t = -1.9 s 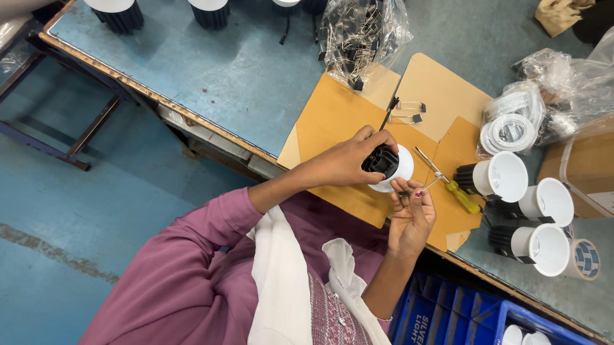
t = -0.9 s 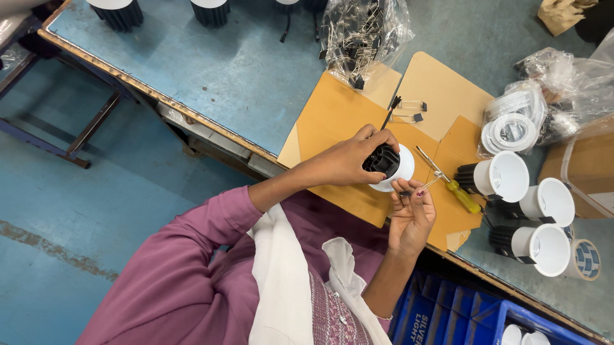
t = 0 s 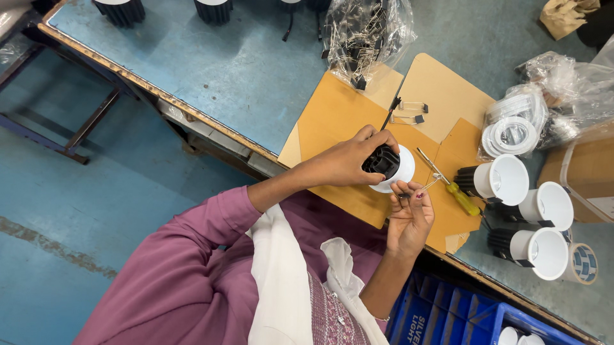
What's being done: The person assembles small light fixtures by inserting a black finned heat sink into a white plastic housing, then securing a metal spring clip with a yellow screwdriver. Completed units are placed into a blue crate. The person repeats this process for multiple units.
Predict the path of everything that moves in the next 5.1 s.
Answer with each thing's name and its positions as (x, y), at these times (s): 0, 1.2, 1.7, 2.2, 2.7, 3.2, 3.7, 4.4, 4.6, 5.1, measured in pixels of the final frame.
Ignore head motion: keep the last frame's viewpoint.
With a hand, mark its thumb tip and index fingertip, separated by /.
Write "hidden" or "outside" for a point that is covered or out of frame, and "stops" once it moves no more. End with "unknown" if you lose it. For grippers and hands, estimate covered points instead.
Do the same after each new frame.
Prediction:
white light fixture with black heat sink: (390, 166) (388, 165) (388, 165) (381, 166) (371, 148) (371, 148) (371, 148) (371, 148) (371, 148) (367, 144)
metal spring clip with black tip: (420, 190) (419, 189) (418, 189) (412, 194) (359, 174) (362, 164) stops
left hand: (381, 181)/(393, 148) (378, 181)/(390, 148) (377, 180)/(388, 147) (375, 177)/(384, 145) (365, 140)/(364, 95) (352, 26)/outside outside (349, 11)/outside (339, 39)/outside (342, 167)/(352, 122)
right hand: (420, 192)/(411, 185) (419, 193)/(409, 185) (418, 193)/(410, 185) (412, 199)/(403, 190) (355, 175)/(350, 167) (356, 166)/(349, 158) (361, 170)/(351, 162) (360, 171)/(350, 163) stops

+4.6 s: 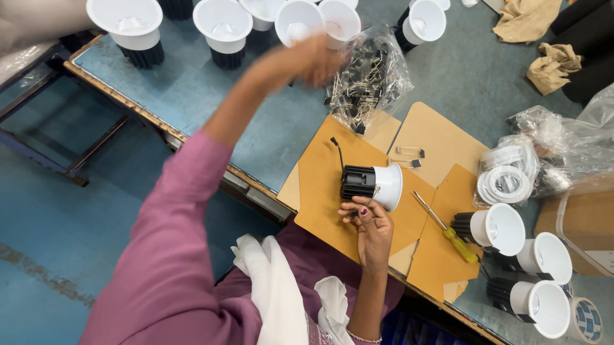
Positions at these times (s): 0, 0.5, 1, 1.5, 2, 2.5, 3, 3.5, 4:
white light fixture with black heat sink: (372, 185) (373, 182) (373, 179) (374, 181) (376, 184) (390, 191) (396, 199) (396, 203) (401, 204)
metal spring clip with black tip: (367, 203) (365, 201) (370, 201) (369, 201) (374, 206) (385, 213) (385, 214) (388, 218) (404, 219)
left hand: (349, 90)/(354, 55) (348, 203)/(359, 161) (352, 198)/(352, 166) (352, 200)/(355, 167) (356, 201)/(373, 162) (379, 203)/(394, 180) (391, 202)/(397, 192) (390, 208)/(396, 199) (399, 210)/(407, 198)
right hand: (363, 208)/(355, 199) (361, 206)/(354, 197) (365, 205)/(357, 197) (364, 206)/(356, 199) (369, 208)/(359, 203) (384, 219)/(371, 215) (381, 218)/(367, 221) (387, 227)/(380, 225) (398, 225)/(413, 194)

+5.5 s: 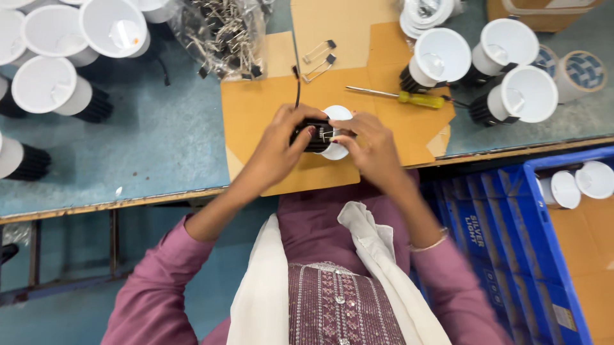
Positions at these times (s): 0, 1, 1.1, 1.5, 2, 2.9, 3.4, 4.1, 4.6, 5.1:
white light fixture with black heat sink: (326, 133) (308, 127) (308, 127) (308, 127) (308, 127) (308, 127) (308, 127) (308, 127) (321, 117) (334, 120)
metal spring clip with black tip: (328, 134) (315, 136) (317, 140) (318, 140) (320, 139) (325, 140) (327, 140) (324, 138) (324, 128) hidden
yellow screwdriver: (400, 96) (400, 96) (396, 117) (365, 26) (308, 78) (345, 68) hidden hidden hidden hidden
left hand: (314, 130)/(324, 112) (441, 123)/(440, 115) (455, 134)/(464, 118) (381, 40)/(392, 32) (291, 32)/(310, 70) (365, 50)/(347, 76) (343, 31)/(334, 68) (327, 32)/(329, 71) (321, 25)/(323, 52) (320, 49)/(329, 80)
right hand: (334, 139)/(335, 121) (314, 154)/(318, 156) (314, 151)/(318, 152) (318, 146)/(319, 147) (320, 139)/(322, 151) (324, 144)/(319, 139) (332, 135)/(327, 147) (325, 135)/(327, 144) (314, 137)/(329, 144) (319, 143)/(327, 141)

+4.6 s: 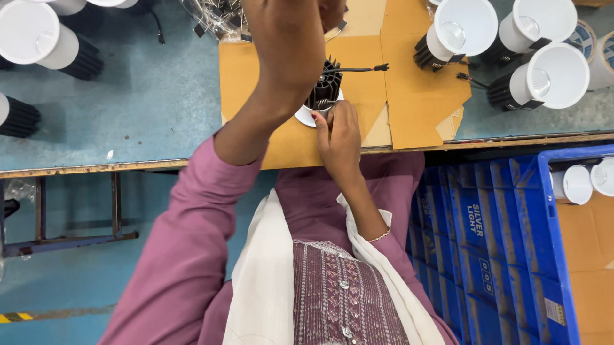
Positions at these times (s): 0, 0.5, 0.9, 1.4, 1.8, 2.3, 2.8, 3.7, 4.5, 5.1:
white light fixture with black heat sink: (322, 92) (337, 96) (315, 96) (317, 99) (318, 95) (320, 90) (318, 103) (328, 103) stops
metal spring clip with black tip: (326, 104) hidden hidden hidden hidden (322, 104) hidden hidden (344, 93) (344, 93)
metal spring clip with black tip: (324, 40) (324, 40) (324, 40) (324, 40) (324, 40) (324, 40) (324, 40) (371, 50) (347, 156) (355, 155)
yellow screwdriver: hidden hidden (318, 24) (314, 22) (314, 17) (242, 70) (238, 93) stops
left hand: outside/(323, 12) (320, 9)/(330, 48) (332, 4)/(335, 43) (328, 4)/(334, 40) outside/(335, 34) (263, 52)/(257, 70) (305, 107)/(301, 40) (321, 131)/(310, 104) (349, 155)/(348, 148) (353, 142)/(354, 78)
right hand: (315, 114)/(331, 122) (321, 120)/(329, 119) (320, 120)/(326, 114) (318, 121)/(327, 115) (317, 122)/(325, 115) (302, 101)/(343, 68) (338, 113)/(313, 65) (381, 55)/(377, 49) (358, 162)/(353, 159) (356, 165)/(343, 159)

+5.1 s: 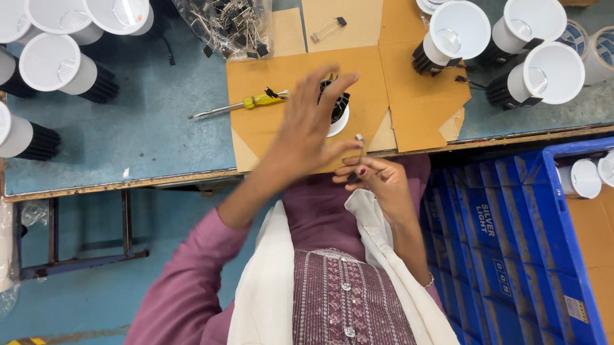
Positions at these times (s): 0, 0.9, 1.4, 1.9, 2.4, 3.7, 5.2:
white light fixture with black heat sink: (332, 107) (334, 110) (337, 113) (339, 115) (342, 116) (342, 113) (349, 110)
metal spring clip with black tip: (359, 158) (344, 137) (339, 136) (340, 138) (350, 132) (347, 118) (350, 106)
left hand: (355, 144)/(352, 83) (326, 138)/(322, 96) (325, 119)/(334, 106) (331, 119)/(335, 109) (333, 123)/(335, 113) (336, 116)/(342, 105) (339, 114)/(344, 104)
right hand: (359, 167)/(347, 162) (351, 141)/(332, 146) (343, 142)/(328, 147) (341, 143)/(331, 146) (352, 139)/(355, 134) (362, 122)/(346, 98) (368, 109)/(349, 100)

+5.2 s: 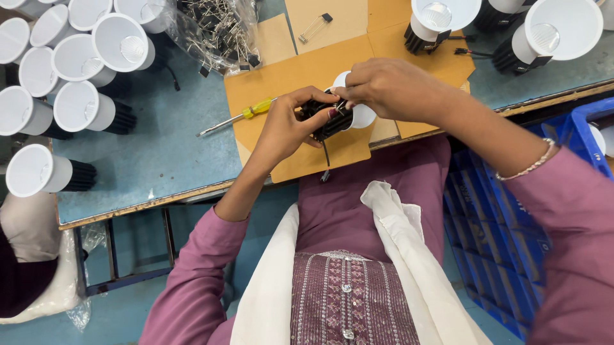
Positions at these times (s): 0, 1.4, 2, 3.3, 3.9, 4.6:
white light fixture with black heat sink: (339, 108) (317, 130) stops
metal spring clip with black tip: (342, 103) (340, 138) (341, 134) (336, 139) (339, 143) (338, 132)
yellow screwdriver: (244, 114) (239, 122) (256, 100) (298, 112) (320, 127) (337, 70)
left hand: (332, 113)/(337, 102) (275, 107)/(262, 94) (217, 66)/(274, 98) (326, 55)/(334, 94) (347, 73)/(341, 107) (357, 26)/(353, 68)
right hand: (362, 102)/(341, 97) (335, 142)/(342, 146) (333, 138)/(343, 145) (331, 144)/(341, 150) (329, 143)/(338, 146) (345, 132)/(345, 141)

